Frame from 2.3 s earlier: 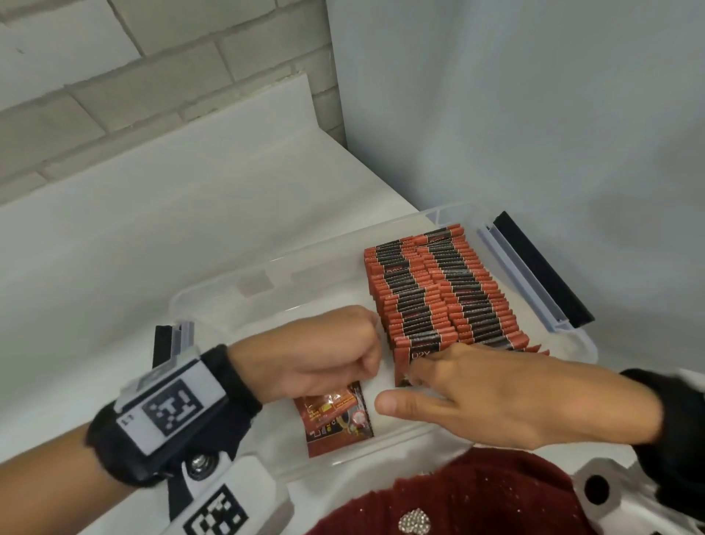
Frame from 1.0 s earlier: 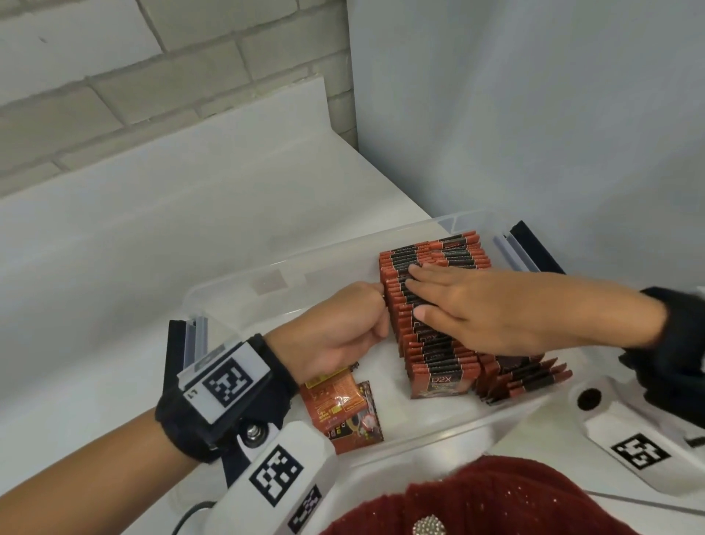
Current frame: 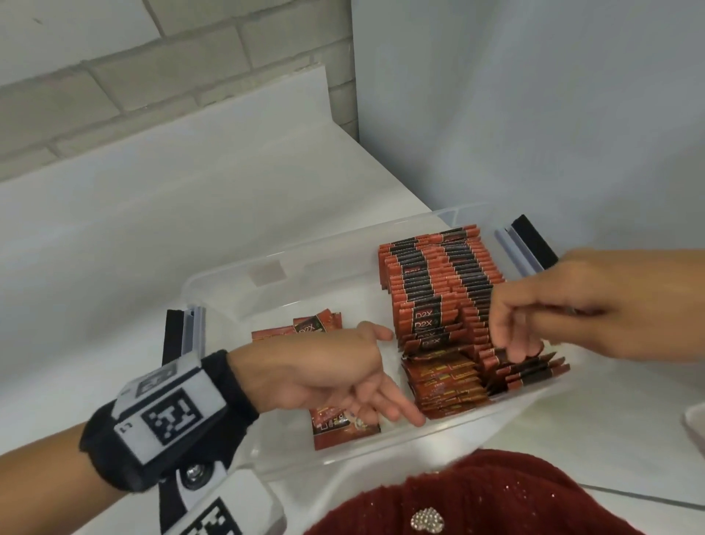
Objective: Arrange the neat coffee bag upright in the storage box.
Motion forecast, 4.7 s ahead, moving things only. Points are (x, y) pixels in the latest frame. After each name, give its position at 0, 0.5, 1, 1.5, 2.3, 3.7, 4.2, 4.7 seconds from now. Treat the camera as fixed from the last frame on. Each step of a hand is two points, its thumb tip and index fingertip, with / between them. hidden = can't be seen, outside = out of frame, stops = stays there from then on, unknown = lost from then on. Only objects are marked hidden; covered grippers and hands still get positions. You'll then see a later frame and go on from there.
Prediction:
left hand: (366, 396)/(397, 335) (358, 376)/(384, 326) (384, 373)/(447, 304) (389, 381)/(420, 345) (382, 338)/(423, 315) (384, 333)/(428, 272) (386, 297)/(432, 245) (413, 263)/(422, 264)
right hand: (505, 323)/(498, 359) (425, 369)/(445, 393) (429, 380)/(456, 406) (438, 384)/(465, 411) (442, 385)/(448, 407) (467, 308)/(450, 263) (444, 385)/(481, 417) (461, 287)/(463, 303)

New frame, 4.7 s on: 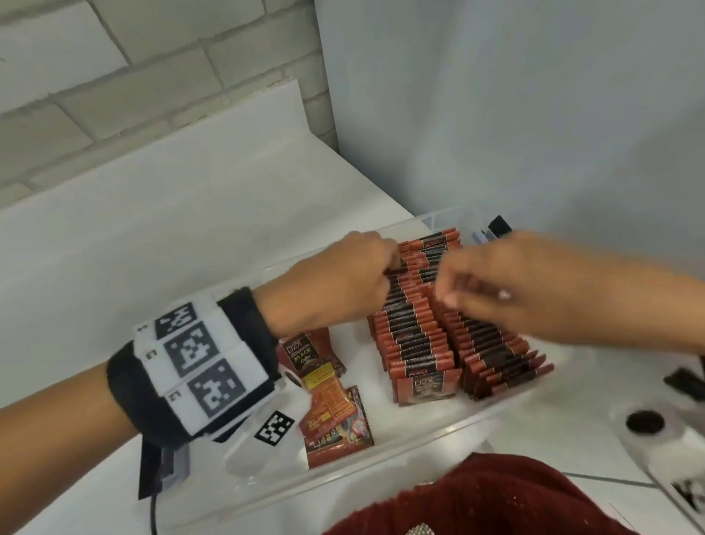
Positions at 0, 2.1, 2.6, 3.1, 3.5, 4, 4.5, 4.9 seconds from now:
row of upright red and black coffee sachets: (411, 328) (399, 326) (402, 333) (404, 341) (409, 343) (417, 355) (419, 365) (414, 363)
row of upright red and black coffee sachets: (476, 329) (476, 329) (476, 329) (463, 306) (464, 302) (469, 309) (478, 307) (464, 305)
left hand: (392, 273)/(401, 272) (399, 284)/(411, 249) unknown

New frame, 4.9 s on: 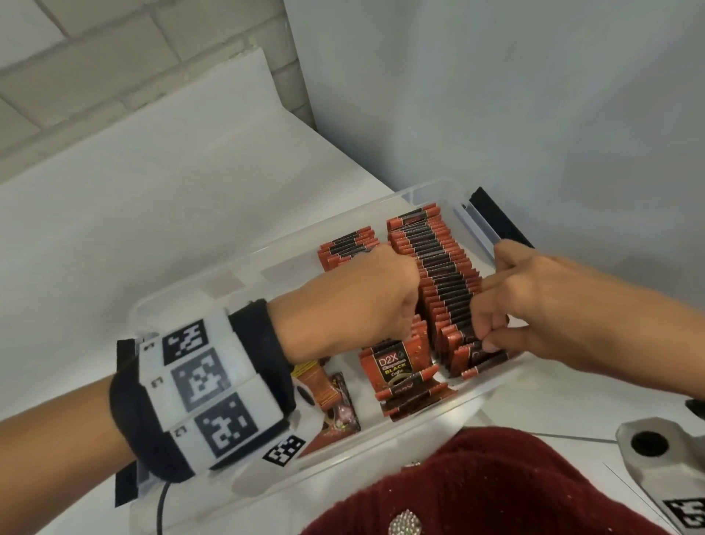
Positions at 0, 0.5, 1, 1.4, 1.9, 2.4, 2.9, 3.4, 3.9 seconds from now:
row of upright red and black coffee sachets: (391, 351) (378, 313) (378, 313) (378, 313) (378, 313) (378, 313) (378, 313) (378, 313) (360, 319)
row of upright red and black coffee sachets: (445, 285) (446, 283) (445, 281) (449, 279) (450, 278) (440, 280) (439, 279) (428, 273) (428, 273)
left hand: (415, 318)/(415, 325) (398, 248)/(407, 225) (398, 246)/(408, 234) (401, 228)/(415, 221) (386, 220)/(455, 203) (384, 233)/(427, 218) (376, 236)/(436, 215) (331, 299)/(341, 304) (367, 417)/(362, 411)
right hand: (462, 340)/(476, 337) (472, 370)/(489, 396) (456, 371)/(458, 402) (456, 371)/(480, 399) (471, 374)/(494, 407) (461, 367)/(478, 394) (458, 371)/(486, 394) (417, 375)/(442, 420) (377, 387)/(415, 416)

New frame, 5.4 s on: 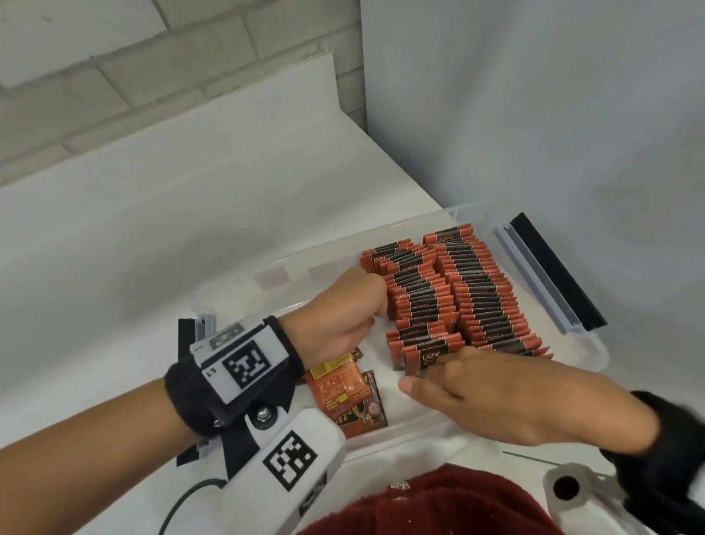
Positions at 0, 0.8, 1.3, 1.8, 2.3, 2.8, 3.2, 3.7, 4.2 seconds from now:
bunch of red coffee sachets: (342, 392) (342, 392) (342, 392) (342, 392) (342, 392) (342, 392) (320, 375) (330, 403) (310, 371)
row of upright red and black coffee sachets: (415, 300) (419, 299) (419, 303) (420, 305) (420, 310) (389, 302) stops
left hand: (384, 319)/(402, 291) (392, 321)/(409, 296) (389, 334)/(411, 309) (409, 371)/(471, 345) (392, 343)/(412, 325) (324, 310)/(350, 288) (302, 331)/(315, 312) (324, 433)/(336, 402) (295, 386)/(319, 347)
right hand: (396, 384)/(421, 409) (399, 381)/(445, 416) (405, 375)/(448, 413) (407, 379)/(450, 414) (419, 376)/(447, 406) (360, 382)/(350, 381) (326, 385)/(317, 334) (350, 429)/(340, 364) (327, 385)/(320, 352)

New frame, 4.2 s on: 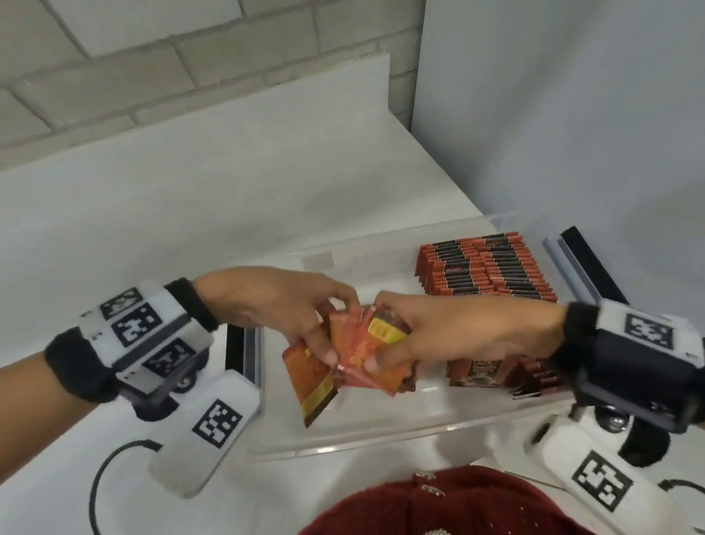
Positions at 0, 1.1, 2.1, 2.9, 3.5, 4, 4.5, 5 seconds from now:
bunch of red coffee sachets: (352, 353) (400, 188) (372, 176) (397, 167) (385, 170) (369, 161) (412, 161) (415, 173)
left hand: (339, 365)/(361, 332) (427, 151)/(451, 155) (390, 167)/(387, 154) (383, 159)/(395, 151) (374, 159)/(375, 148) (361, 157)/(358, 143) (396, 156)/(409, 152) (441, 182)/(464, 160)
right hand: (370, 368)/(362, 337) (391, 214)/(374, 165) (422, 173)/(425, 147) (436, 161)/(428, 151) (433, 170)/(424, 153) (418, 184)/(409, 181) (447, 155)/(434, 149) (421, 163)/(397, 160)

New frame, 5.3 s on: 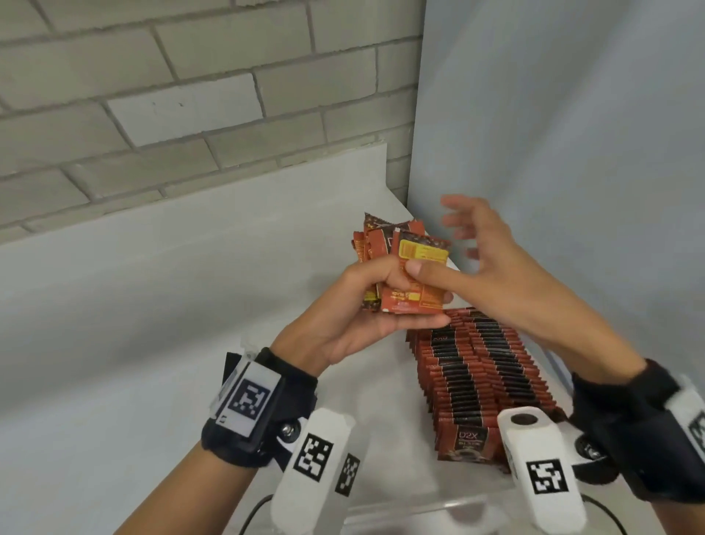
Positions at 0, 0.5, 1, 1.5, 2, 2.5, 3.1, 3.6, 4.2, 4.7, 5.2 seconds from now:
bunch of red coffee sachets: (397, 265) (442, 318) (454, 334) (460, 336) (431, 319) (425, 303) (441, 322) (429, 309) (433, 314) (446, 330) (455, 344)
single red D2X coffee sachet: hidden hidden hidden hidden (474, 331) (475, 333) (487, 370) (532, 468) (541, 465) hidden hidden
left hand: (415, 285)/(451, 261) (479, 353)/(483, 338) (489, 325)/(506, 321) (495, 357)/(504, 341) (476, 331)/(490, 304) (465, 323)/(482, 302) (471, 350)/(498, 329) (453, 294)/(472, 307) (461, 305)/(476, 312) (472, 333)/(480, 315) (481, 354)/(497, 333)
right hand: (407, 258)/(427, 196) (417, 389)/(395, 286) (422, 392)/(424, 251) (427, 404)/(420, 261) (510, 324)/(493, 306) (521, 371)/(499, 340) (511, 371)/(507, 365) (558, 475)/(551, 473) (589, 493)/(583, 463) (554, 430)/(558, 408) (501, 340)/(495, 319)

